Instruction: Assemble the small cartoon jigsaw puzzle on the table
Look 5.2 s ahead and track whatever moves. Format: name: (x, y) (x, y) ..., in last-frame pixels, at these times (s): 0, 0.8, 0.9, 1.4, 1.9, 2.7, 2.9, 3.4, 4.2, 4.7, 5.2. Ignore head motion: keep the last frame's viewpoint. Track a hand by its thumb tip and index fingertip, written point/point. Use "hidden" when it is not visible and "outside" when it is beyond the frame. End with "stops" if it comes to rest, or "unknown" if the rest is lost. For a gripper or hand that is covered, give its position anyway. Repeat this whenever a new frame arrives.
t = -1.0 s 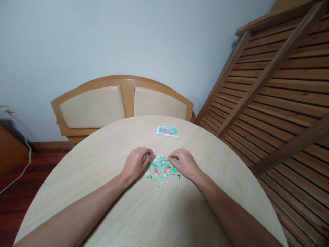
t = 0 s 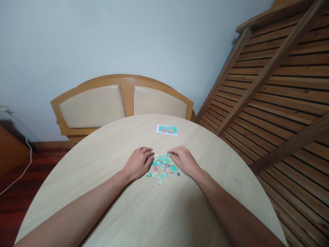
left hand: (154, 156)/(156, 155) (152, 157)/(154, 155) (151, 156)/(153, 154) (147, 153)/(150, 152) (150, 159)/(154, 159) (153, 164)/(155, 164) (152, 162)/(154, 163) (151, 160)/(153, 160) (149, 158)/(149, 159) (152, 161)/(152, 161) (152, 161)/(154, 161)
right hand: (170, 154)/(167, 153) (164, 162)/(160, 157) (165, 161)/(161, 156) (165, 158)/(163, 152) (159, 165)/(156, 157) (158, 171)/(155, 167) (159, 170)/(158, 169) (161, 172)/(162, 170) (167, 173)/(167, 171) (170, 168)/(172, 172) (161, 174)/(157, 168)

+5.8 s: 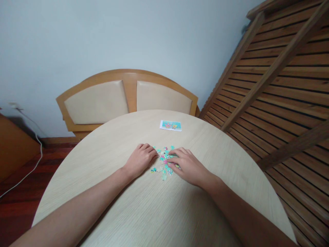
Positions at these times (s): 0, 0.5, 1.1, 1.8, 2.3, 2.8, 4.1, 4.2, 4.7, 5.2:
pile of small turquoise jigsaw pieces: (164, 162) (164, 162) (163, 161) (163, 161) (163, 158) (166, 157) (169, 161) stops
left hand: (158, 156)/(156, 157) (157, 154)/(157, 156) (154, 165)/(154, 163) (153, 160)/(152, 164) (156, 169)/(155, 166) (156, 161)/(156, 158) (164, 173)/(168, 159) (164, 174)/(168, 159) (166, 179)/(172, 162) (164, 184)/(173, 167)
right hand: (168, 166)/(165, 163) (168, 163)/(167, 162) (166, 168)/(165, 166) (168, 162)/(166, 163) (160, 173)/(160, 171) (159, 175)/(158, 173) (166, 177)/(171, 151) (167, 174)/(172, 151) (174, 162)/(174, 148) (173, 166)/(172, 150)

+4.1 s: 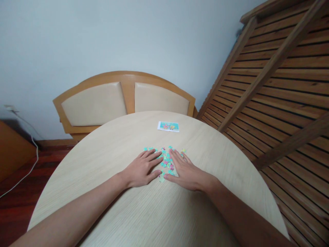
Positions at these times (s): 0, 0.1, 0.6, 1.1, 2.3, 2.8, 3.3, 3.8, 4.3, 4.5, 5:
pile of small turquoise jigsaw pieces: (166, 161) (167, 161) (168, 160) (167, 160) (165, 151) (166, 149) (164, 149) (166, 148) stops
left hand: (161, 174)/(166, 160) (161, 174)/(166, 160) (163, 179)/(169, 163) (162, 184)/(171, 167) (161, 145)/(160, 137) (161, 154)/(160, 144) (159, 154)/(158, 147) (159, 154)/(160, 148) (156, 153)/(159, 149) (155, 153)/(158, 152) (158, 158)/(160, 159)
right hand: (164, 177)/(169, 152) (165, 174)/(169, 152) (171, 163)/(172, 149) (170, 167)/(169, 151) (161, 156)/(168, 142) (173, 151)/(170, 143) (171, 154)/(169, 144) (171, 156)/(169, 148) (173, 155)/(169, 148) (172, 156)/(167, 150) (172, 157)/(167, 153)

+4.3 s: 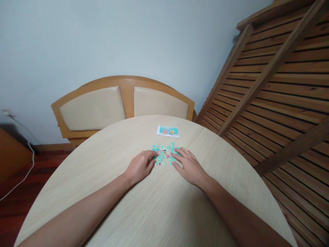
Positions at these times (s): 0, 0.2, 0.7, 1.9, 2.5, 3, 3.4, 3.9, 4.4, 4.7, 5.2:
solid pink jigsaw piece: hidden hidden hidden (173, 167) (174, 169) (177, 173) (176, 178) (170, 185) stops
turquoise and pink jigsaw piece: (159, 163) (159, 163) (160, 166) (164, 176) (166, 174) stops
left hand: (155, 161)/(158, 157) (155, 162)/(157, 160) (158, 167)/(160, 167) (163, 177)/(166, 180) (158, 164)/(161, 157) (165, 182)/(169, 179) (164, 175)/(169, 175) (164, 175)/(170, 173) (165, 173)/(170, 167) (164, 173)/(168, 164) (163, 172)/(167, 164)
right hand: (173, 163)/(169, 155) (172, 164)/(167, 157) (172, 165)/(167, 161) (175, 168)/(168, 161) (172, 171)/(168, 163) (178, 174)/(177, 175) (178, 180)/(175, 178) (175, 170)/(176, 169) (173, 171)/(169, 159) (177, 162)/(177, 147) (185, 154)/(187, 141)

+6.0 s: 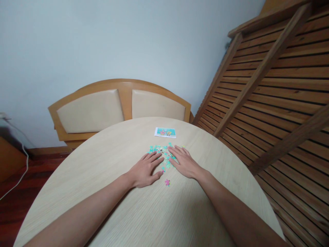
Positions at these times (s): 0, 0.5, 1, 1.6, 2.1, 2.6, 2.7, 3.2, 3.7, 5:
pink and white jigsaw piece: hidden hidden hidden (171, 154) (164, 174) (164, 174) (164, 174) (165, 175) stops
left hand: (163, 173)/(165, 159) (160, 168)/(161, 157) (159, 168)/(161, 157) (159, 172)/(164, 171) (160, 174)/(166, 174) (161, 174)/(166, 175) stops
right hand: (170, 159)/(168, 149) (164, 158)/(163, 143) (171, 150)/(168, 146) (167, 157)/(164, 151) (166, 173)/(161, 168) (167, 176)/(163, 172) (166, 176)/(163, 171) (166, 176)/(163, 169) (166, 183)/(168, 182) (166, 188)/(170, 186)

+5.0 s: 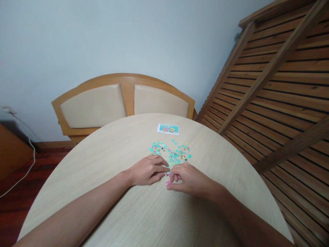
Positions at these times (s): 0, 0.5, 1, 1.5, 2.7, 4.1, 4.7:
small pink jigsaw piece: hidden hidden hidden hidden (174, 163) (176, 169) (171, 173)
left hand: (164, 174)/(171, 173) (156, 158)/(158, 158) (159, 161)/(162, 157) (163, 167)/(169, 162) (165, 174)/(172, 173) (163, 173)/(169, 174) (163, 172)/(170, 173)
right hand: (168, 185)/(172, 183) (174, 169)/(171, 163) (175, 163)/(173, 156) (175, 162)/(170, 158) (175, 163)/(174, 162) (175, 172)/(173, 167) (169, 178)/(168, 173)

